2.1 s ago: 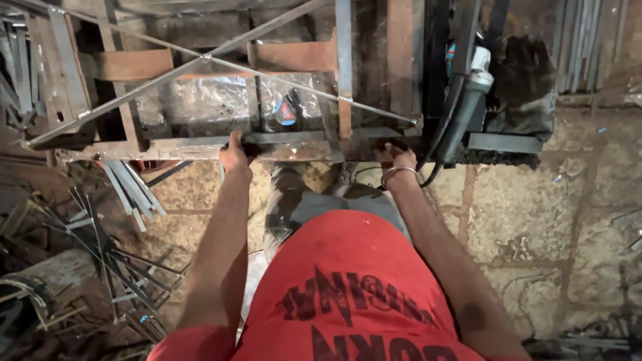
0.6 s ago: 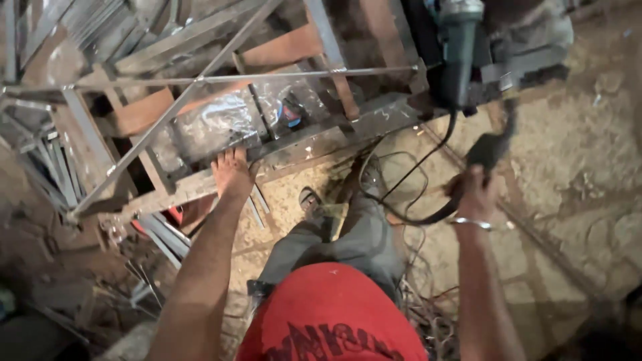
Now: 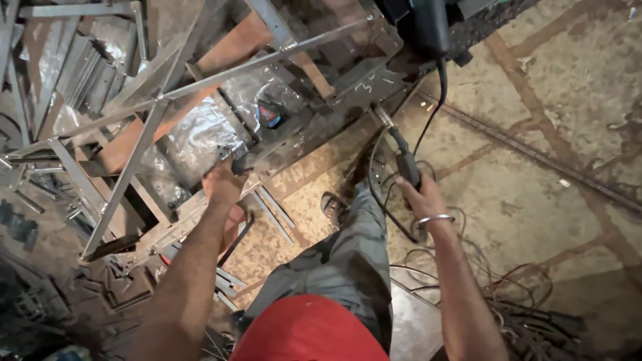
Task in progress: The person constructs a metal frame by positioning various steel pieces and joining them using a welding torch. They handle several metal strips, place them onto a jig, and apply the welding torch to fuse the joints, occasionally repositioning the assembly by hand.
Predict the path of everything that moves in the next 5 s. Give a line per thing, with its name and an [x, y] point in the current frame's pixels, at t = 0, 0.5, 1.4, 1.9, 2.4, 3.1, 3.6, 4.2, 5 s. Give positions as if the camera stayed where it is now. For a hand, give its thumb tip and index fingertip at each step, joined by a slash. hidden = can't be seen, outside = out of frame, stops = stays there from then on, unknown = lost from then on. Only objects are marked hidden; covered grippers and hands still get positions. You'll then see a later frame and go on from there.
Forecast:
welding torch: [403, 155] [402, 123] [399, 118] [394, 120] [394, 122] [395, 122] [408, 127] [407, 123] [463, 155]
left hand: [250, 171]/[236, 162] [248, 172]/[236, 163] [247, 166]/[233, 155] [244, 170]/[231, 157] [245, 171]/[231, 161] [246, 171]/[230, 159] [245, 176]/[233, 165] [250, 173]/[236, 159] [260, 161]/[258, 162]
right hand: [403, 179]/[408, 184] [405, 135]/[400, 152] [396, 133]/[395, 153] [392, 134]/[393, 154] [392, 134]/[391, 152] [397, 134]/[394, 153] [411, 137]/[399, 153] [412, 133]/[399, 147] [460, 172]/[446, 182]

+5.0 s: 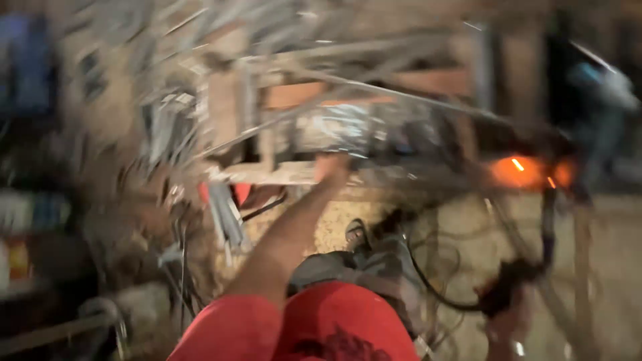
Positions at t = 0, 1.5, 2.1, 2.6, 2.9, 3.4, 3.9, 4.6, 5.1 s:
welding torch: [527, 269] [412, 202] [421, 208] [402, 206] [386, 208] [412, 214] [410, 227] [422, 233] [405, 237]
left hand: [345, 159]/[341, 158] [323, 118]/[309, 117] [309, 127]/[305, 130] [326, 142]/[317, 143] [338, 145]/[330, 151] [325, 144]/[312, 143] [302, 145]/[297, 134] [287, 115]/[292, 119] [297, 120]/[289, 120]
right hand: [515, 281]/[494, 281] [419, 270]/[428, 256] [414, 252]/[427, 234] [396, 243]/[412, 238] [380, 245]/[396, 244] [411, 253]/[425, 241] [412, 265]/[422, 250] [421, 272]/[426, 268] [400, 272]/[414, 256]

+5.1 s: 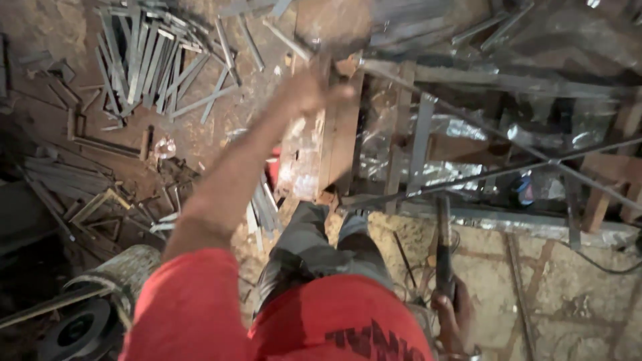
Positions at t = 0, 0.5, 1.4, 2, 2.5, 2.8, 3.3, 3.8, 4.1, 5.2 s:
welding torch: [443, 256] [447, 246] [435, 237] [395, 243] [355, 211] [326, 156] [386, 193] [400, 228] [412, 225] hidden
left hand: [348, 96]/[324, 85] [352, 143]/[314, 127] [345, 135]/[306, 111] [360, 114]/[340, 121] [346, 123]/[336, 101] [368, 95]/[353, 78] [377, 68]/[363, 74] [385, 72]/[365, 73] [386, 82]/[359, 75] [410, 35]/outside
right hand: [440, 293]/[445, 274] [445, 281]/[445, 264] [441, 270]/[435, 251] [407, 280]/[415, 256] [354, 234]/[360, 213] [320, 203]/[335, 186] [372, 238]/[386, 220] [391, 268]/[407, 248] [401, 267]/[411, 250] unknown

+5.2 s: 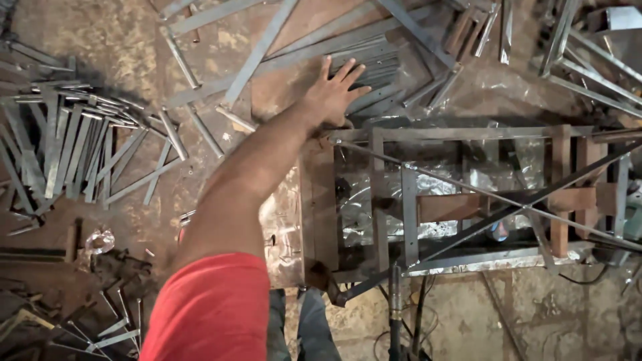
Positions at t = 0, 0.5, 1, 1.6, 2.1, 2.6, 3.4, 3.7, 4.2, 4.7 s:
welding torch: hidden hidden [408, 327] [401, 314] [402, 309] [408, 335] [406, 315] [403, 310] [379, 297] [384, 315]
left hand: [347, 129]/[369, 87] [346, 139]/[369, 99] [343, 120]/[340, 122] [346, 156]/[336, 137] [351, 172]/[314, 140] [343, 162]/[307, 138] [313, 163]/[280, 160] [311, 162]/[279, 163] [310, 160]/[285, 146] [341, 140]/[339, 133]

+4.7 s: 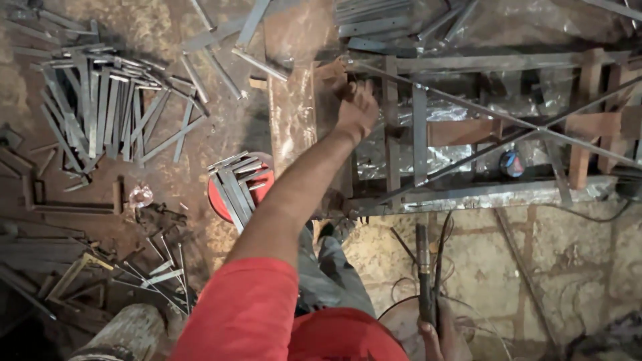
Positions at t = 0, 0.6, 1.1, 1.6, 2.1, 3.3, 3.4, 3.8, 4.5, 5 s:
welding torch: [424, 281] [413, 273] [412, 272] [417, 271] [416, 275] [448, 259] [447, 257] [431, 250] [321, 264] [333, 202]
short flat steel strip: hidden hidden [376, 28] [358, 41] hidden hidden hidden hidden hidden hidden
left hand: [374, 102]/[371, 93] [376, 101]/[374, 98] [370, 110]/[371, 111] [322, 59]/[312, 47] [342, 148]/[320, 137] [328, 126]/[325, 109] [301, 119]/[287, 92] [303, 160]/[285, 157] [364, 190]/[348, 175] [377, 190]/[386, 178]
right hand: [425, 320]/[430, 297] [417, 313]/[427, 287] [417, 309]/[428, 284] [422, 311]/[429, 284] [426, 314]/[432, 286] [460, 305]/[457, 284] [461, 302]/[457, 278] [451, 290]/[445, 272] [359, 312]/[352, 268] [328, 205]/[333, 207]

